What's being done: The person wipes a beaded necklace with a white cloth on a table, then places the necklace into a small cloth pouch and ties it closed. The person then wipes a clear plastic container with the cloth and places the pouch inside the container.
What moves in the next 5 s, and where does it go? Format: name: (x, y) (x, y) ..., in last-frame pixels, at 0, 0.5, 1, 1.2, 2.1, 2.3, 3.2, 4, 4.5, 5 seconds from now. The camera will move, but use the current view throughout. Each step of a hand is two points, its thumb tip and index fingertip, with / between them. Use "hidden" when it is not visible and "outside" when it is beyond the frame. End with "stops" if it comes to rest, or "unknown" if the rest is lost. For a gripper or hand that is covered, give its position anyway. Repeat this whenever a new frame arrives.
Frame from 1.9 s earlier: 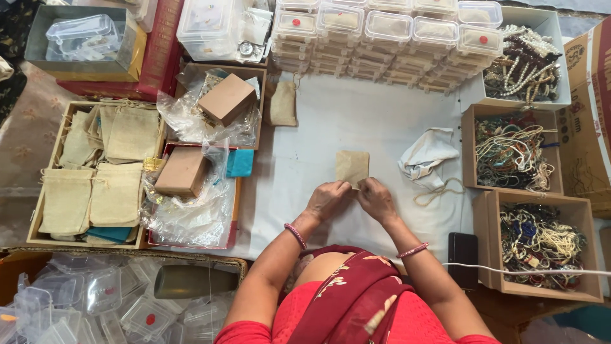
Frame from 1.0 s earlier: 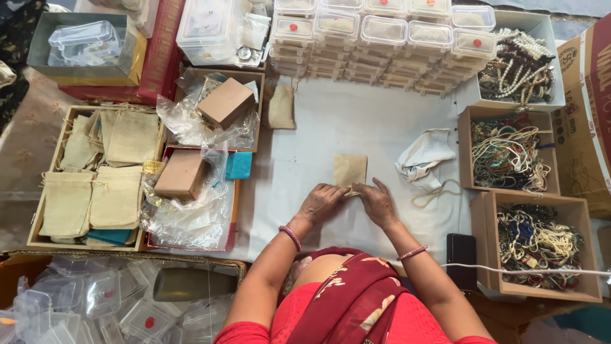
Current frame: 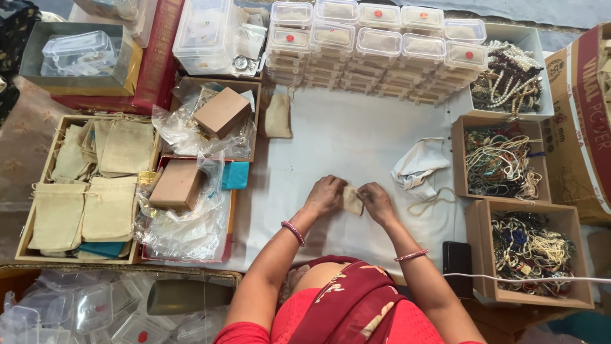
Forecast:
small beige drawstring pouch: (352, 201) (352, 200) (350, 194) (356, 195) (355, 196) (353, 186) (347, 202) (343, 204) (365, 164) (370, 162)
left hand: (341, 194)/(344, 181) (350, 195)/(343, 191) (357, 202)/(348, 196) (359, 203)/(347, 200) (354, 188)/(346, 180) (355, 196)/(346, 178) (348, 193)/(345, 193) (339, 180)/(332, 186) (183, 244)/(171, 244) (144, 317)/(126, 305)
right hand: (358, 196)/(361, 191) (364, 190)/(363, 188) (359, 189)/(361, 181) (365, 184)/(363, 176) (362, 182)/(359, 170) (365, 183)/(366, 174) (351, 200)/(347, 186) (344, 197)/(339, 191) (369, 162)/(367, 155) (375, 159)/(369, 152)

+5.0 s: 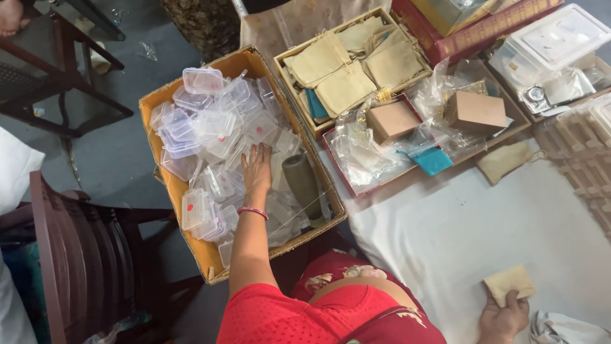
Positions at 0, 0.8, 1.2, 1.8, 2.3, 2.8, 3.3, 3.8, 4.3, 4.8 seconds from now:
small beige drawstring pouch: (509, 285) (495, 313) (504, 339) outside hidden hidden hidden hidden outside outside
white wiping cloth: (565, 331) (565, 331) (565, 331) (565, 331) (565, 331) (573, 342) outside outside outside (497, 299)
clear hinged plastic container with red sticker: hidden (252, 162) (250, 166) (247, 171) (244, 175) (236, 129) (224, 127) (491, 196) (488, 277) (481, 271)
left hand: (264, 163)/(268, 145) (260, 141)/(238, 142) unknown
right hand: (519, 289)/(519, 278) (513, 321)/(510, 313) outside outside outside (535, 333)/(547, 336) (540, 341)/outside (528, 342)/outside (525, 343)/(538, 337) (474, 295)/(473, 289)

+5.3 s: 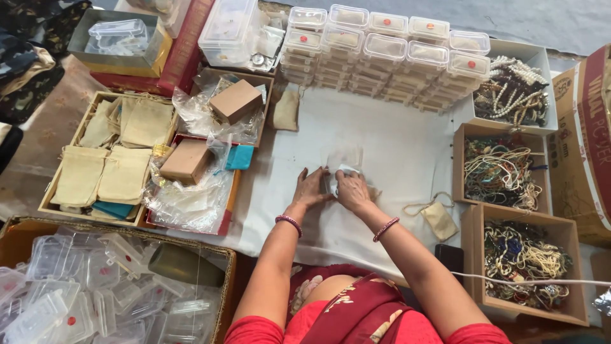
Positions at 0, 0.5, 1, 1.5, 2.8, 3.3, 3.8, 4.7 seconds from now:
white wiping cloth: (344, 179) (338, 177) (340, 181) (333, 186) (338, 198) (352, 144) (336, 153) (344, 156)
right hand: (337, 190)/(340, 179) (331, 192)/(331, 183) (340, 186)/(345, 183) (331, 191)/(328, 185) (332, 184)/(333, 175) (354, 157)/(352, 144) (335, 173)/(324, 152) (348, 174)/(332, 167)

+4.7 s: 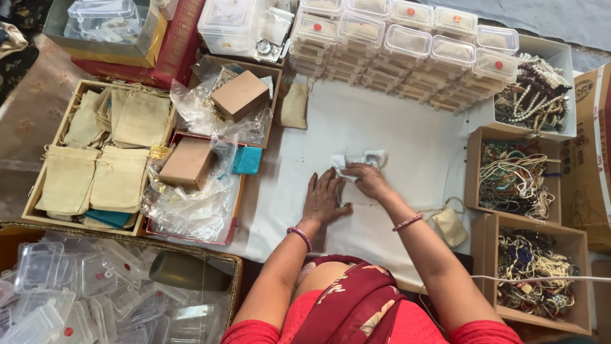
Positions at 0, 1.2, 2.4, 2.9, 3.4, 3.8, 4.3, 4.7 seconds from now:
white wiping cloth: (359, 162) (371, 161) (363, 185) (362, 184) (386, 198) (352, 211) (353, 201) (382, 202)
left hand: (350, 207)/(339, 178) (349, 208)/(342, 178) (349, 211)/(342, 178) (344, 213)/(341, 178) (347, 219)/(342, 180) (337, 209)/(343, 181) (344, 215)/(342, 173) (348, 217)/(341, 172)
right hand: (359, 178)/(342, 170) (372, 173)/(359, 166) (353, 199)/(346, 187) (348, 203)/(344, 198) (355, 201)/(358, 201) (340, 206)/(341, 202) (343, 202)/(340, 192) (356, 200)/(353, 197)

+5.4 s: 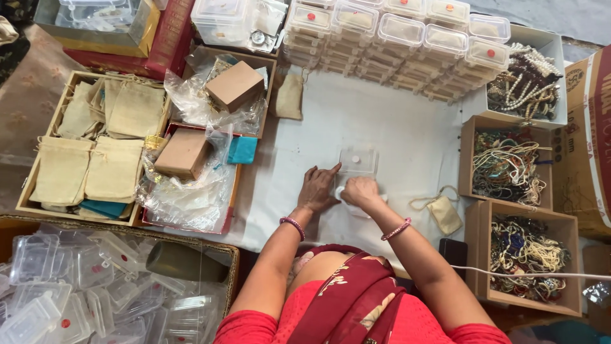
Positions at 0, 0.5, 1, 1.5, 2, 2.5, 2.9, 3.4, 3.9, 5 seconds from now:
white wiping cloth: (353, 199) (367, 162) (345, 167) (356, 170) (345, 178) (347, 190) (348, 198) (343, 194) (344, 185) (348, 189)
right hand: (344, 191)/(350, 190) (370, 159)/(368, 150) (342, 167)/(338, 151) (354, 163)/(347, 154) (352, 181)/(343, 174) (356, 187)/(359, 187) (342, 186)/(350, 187) (344, 188)/(336, 180) (345, 187)/(340, 180) (351, 177)/(345, 169)

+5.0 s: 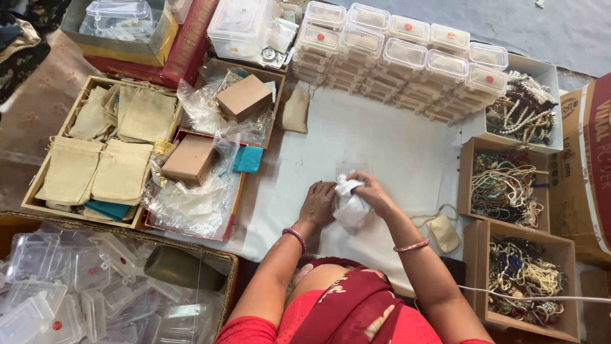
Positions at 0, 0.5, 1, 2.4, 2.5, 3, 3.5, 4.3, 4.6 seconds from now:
white wiping cloth: (350, 201) (353, 179) (350, 193) (421, 192) (412, 181) (362, 184) (364, 181) (362, 190) (357, 193)
clear hinged plastic container with red sticker: (353, 185) (353, 183) (355, 186) (374, 179) (372, 183) (349, 187) (350, 190) (349, 193) (353, 188)
left hand: (340, 212)/(340, 181) (340, 214)/(337, 182) (338, 210)/(336, 180) (360, 178)/(366, 182) (342, 167)/(356, 174) (317, 171)/(335, 174) (312, 170)/(335, 173) (326, 177)/(334, 176) (319, 172)/(335, 177)
right hand: (354, 189)/(348, 181) (347, 180)/(344, 161) (340, 208)/(338, 190) (433, 170)/(431, 156) (420, 169)/(424, 152) (325, 196)/(328, 172) (326, 176)/(336, 155) (325, 178)/(337, 156) (325, 210)/(329, 181)

